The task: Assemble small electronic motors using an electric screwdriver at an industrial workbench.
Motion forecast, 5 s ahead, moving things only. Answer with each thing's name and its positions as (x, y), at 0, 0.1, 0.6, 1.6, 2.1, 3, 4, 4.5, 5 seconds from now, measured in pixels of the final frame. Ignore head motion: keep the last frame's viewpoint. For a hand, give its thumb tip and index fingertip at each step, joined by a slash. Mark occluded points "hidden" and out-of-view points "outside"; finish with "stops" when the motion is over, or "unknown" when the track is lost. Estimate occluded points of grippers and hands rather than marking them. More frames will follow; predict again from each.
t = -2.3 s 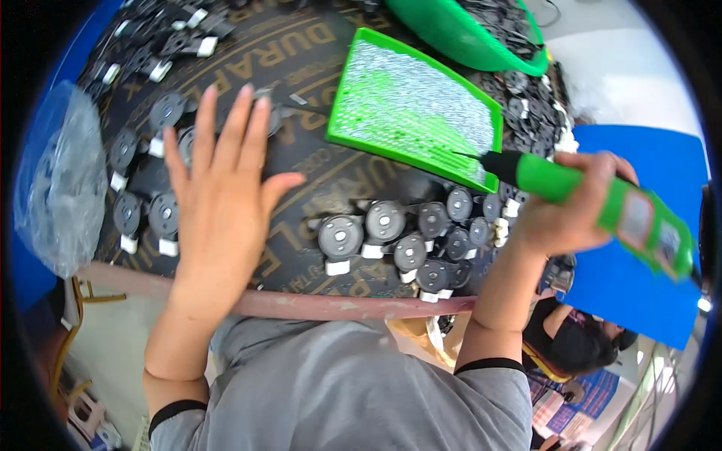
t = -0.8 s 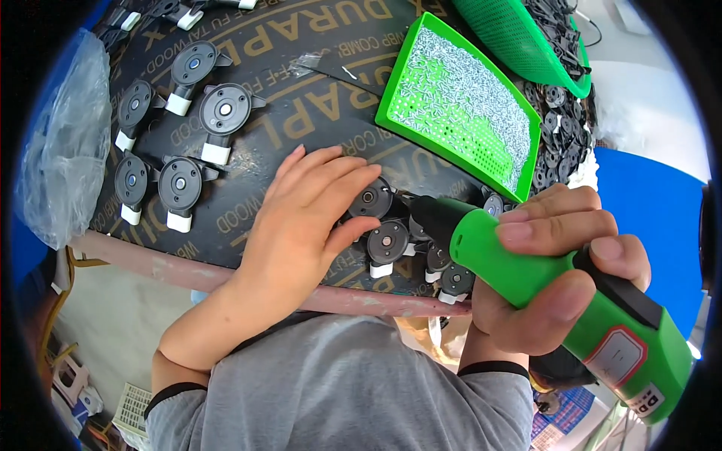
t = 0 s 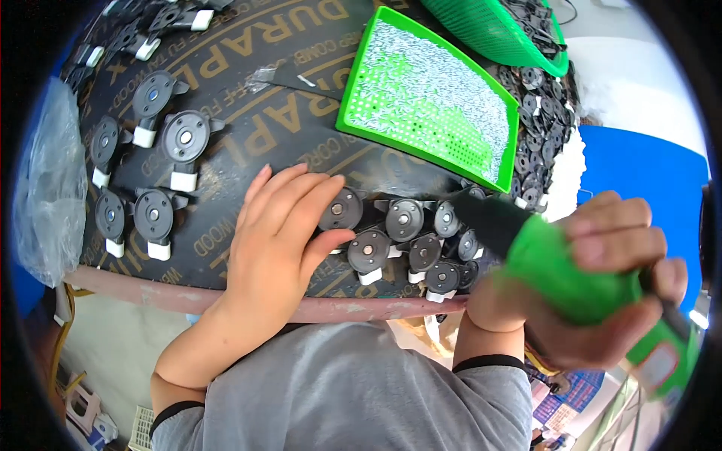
green electric screwdriver: (581, 288) (614, 219) (589, 181) (534, 329) (490, 326) (590, 191) (495, 342) (482, 332) (512, 329)
left hand: (344, 234)/(340, 181) (344, 236)/(338, 182) (345, 236)/(341, 180) (347, 231)/(340, 174) (341, 236)/(350, 177) (346, 232)/(329, 167) (347, 229)/(342, 168) (348, 231)/(344, 170) (345, 236)/(342, 211)
right hand: (637, 295)/(662, 231) (629, 181)/(635, 165) (588, 131)/(595, 131) (603, 367)/(648, 275) (499, 325)/(549, 218) (587, 140)/(599, 139) (492, 397)/(555, 316) (477, 389)/(534, 297) (547, 387)/(590, 297)

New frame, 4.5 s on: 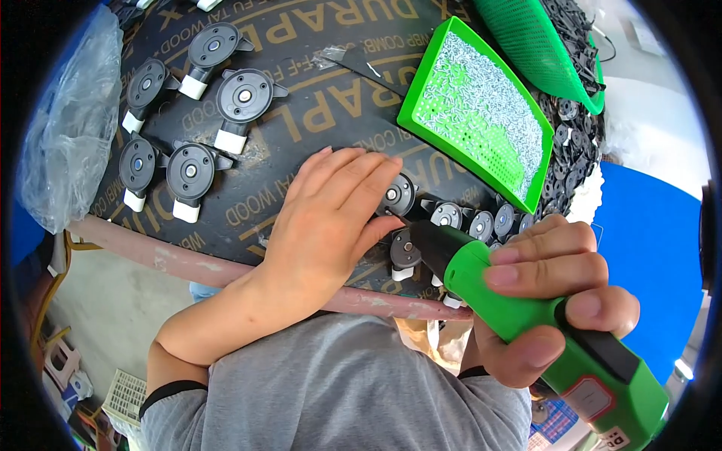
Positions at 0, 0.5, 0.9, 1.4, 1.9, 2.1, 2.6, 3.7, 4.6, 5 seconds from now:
green electric screwdriver: (541, 327) (558, 329) (565, 361) (562, 371) (559, 361) (554, 341) (549, 326) (620, 233) (613, 209) (612, 206)
round black motor with white tab: (393, 194) (392, 194) (392, 194) (392, 194) (392, 194) (387, 194) (392, 195) (418, 234) stops
round black motor with white tab: (245, 96) (245, 96) (245, 96) (245, 96) (245, 96) (245, 96) (245, 96) (286, 127) (359, 199) (348, 225)
left hand: (385, 225)/(395, 164) (383, 229)/(388, 203) (375, 221)/(387, 209) (376, 233)/(386, 221) (374, 226)/(394, 178) (373, 221)/(387, 162) (377, 221)/(389, 166) (279, 166)/(290, 108) (347, 224)/(360, 168) (345, 249)/(350, 195)
right hand: (530, 380)/(587, 299) (578, 383)/(623, 305) (597, 426)/(636, 367) (596, 441)/(637, 383) (592, 415)/(638, 351) (571, 369)/(625, 298) (551, 349)/(608, 270) (631, 185)/(629, 184) (614, 163)/(621, 165) (617, 165)/(618, 162)

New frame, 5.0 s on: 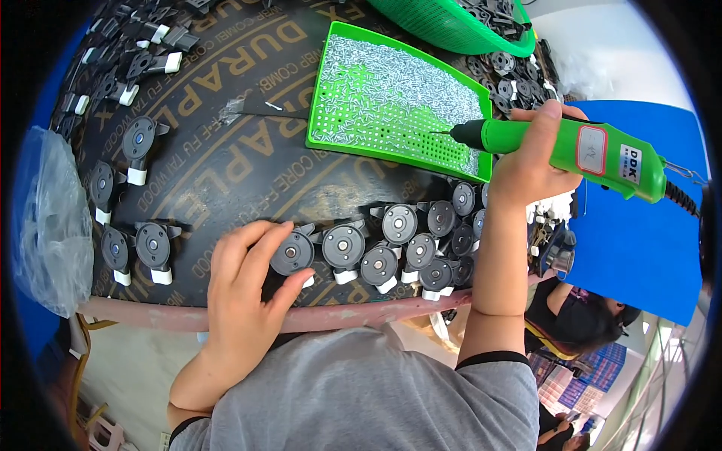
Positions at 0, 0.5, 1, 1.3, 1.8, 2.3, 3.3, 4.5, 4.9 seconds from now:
green electric screwdriver: (564, 147) (545, 338) (455, 374) (435, 366) (439, 354) (482, 352) (440, 352) (606, 187) (592, 162)
round black motor with white tab: (291, 253) (321, 236) (322, 237) (318, 236) (317, 238) (318, 236) (323, 235) (311, 236) (311, 236)
left hand: (302, 273)/(287, 226) (329, 259)/(316, 210) (328, 261)/(318, 211) (325, 261)/(317, 210) (328, 265)/(320, 215) (326, 269)/(319, 255) (328, 262)/(324, 208) (413, 225)/(427, 144) (344, 156)/(367, 92)
right hand: (553, 99)/(557, 96) (588, 356)/(616, 284) (466, 429)/(506, 345) (431, 421)/(470, 343) (458, 424)/(490, 345) (527, 434)/(551, 352) (449, 423)/(485, 342) (613, 139)/(605, 132) (588, 117)/(587, 113)

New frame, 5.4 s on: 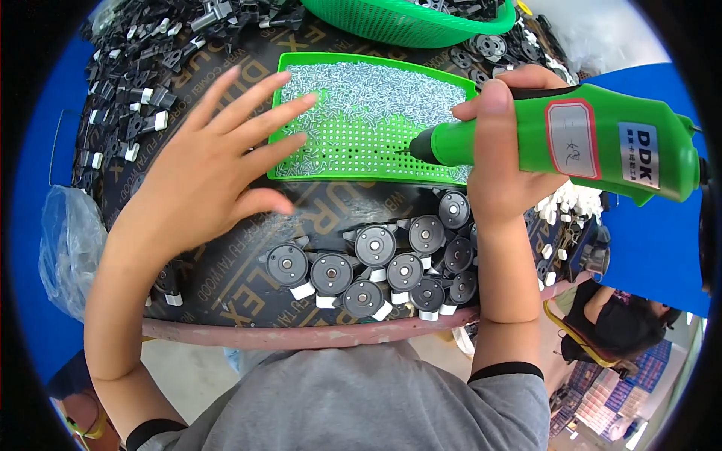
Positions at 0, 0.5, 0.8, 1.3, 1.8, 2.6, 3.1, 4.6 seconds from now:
green electric screwdriver: (558, 138) (541, 138) (524, 338) (269, 348) (246, 336) (540, 153) (576, 265) (588, 223)
round black motor with white tab: (288, 264) (288, 264) (298, 260) (303, 261) (306, 259) (304, 260) (313, 255) (331, 241)
left hand: (285, 221)/(299, 136) (288, 285)/(259, 224) (314, 278)/(291, 234) (316, 281)/(291, 236) (315, 280)/(293, 235) (312, 280)/(287, 234) (315, 279)/(287, 235) (183, 286)/(164, 238)
right hand: (471, 81)/(496, 68) (482, 83)/(503, 73) (612, 378)/(627, 261) (284, 401)/(253, 316) (242, 361)/(253, 282) (506, 88)/(515, 103) (631, 256)/(616, 152) (637, 196)/(627, 120)

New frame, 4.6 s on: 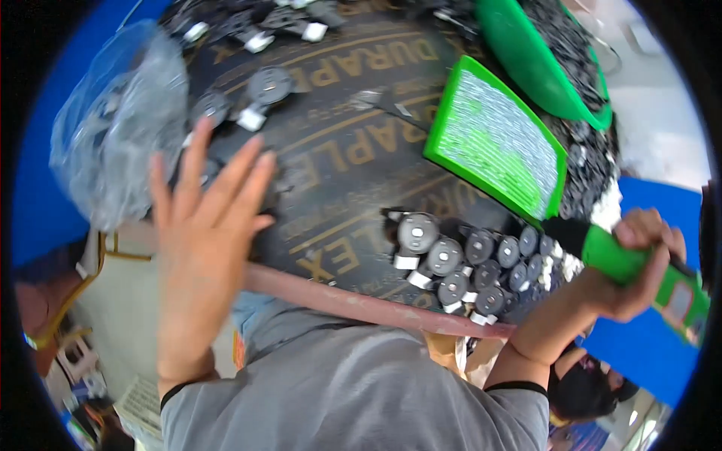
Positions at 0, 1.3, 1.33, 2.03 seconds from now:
green electric screwdriver: (632, 268) (566, 328) (543, 323) (554, 302)
round black motor with white tab: (257, 194) (389, 230) (380, 230) (393, 232)
left hand: (256, 217)/(267, 153) (391, 255)/(395, 209) (386, 253)/(390, 208) (392, 255)/(394, 208)
right hand: (657, 261)/(663, 226) (605, 378)/(635, 304) (571, 384)/(609, 308) (486, 341)/(534, 290)

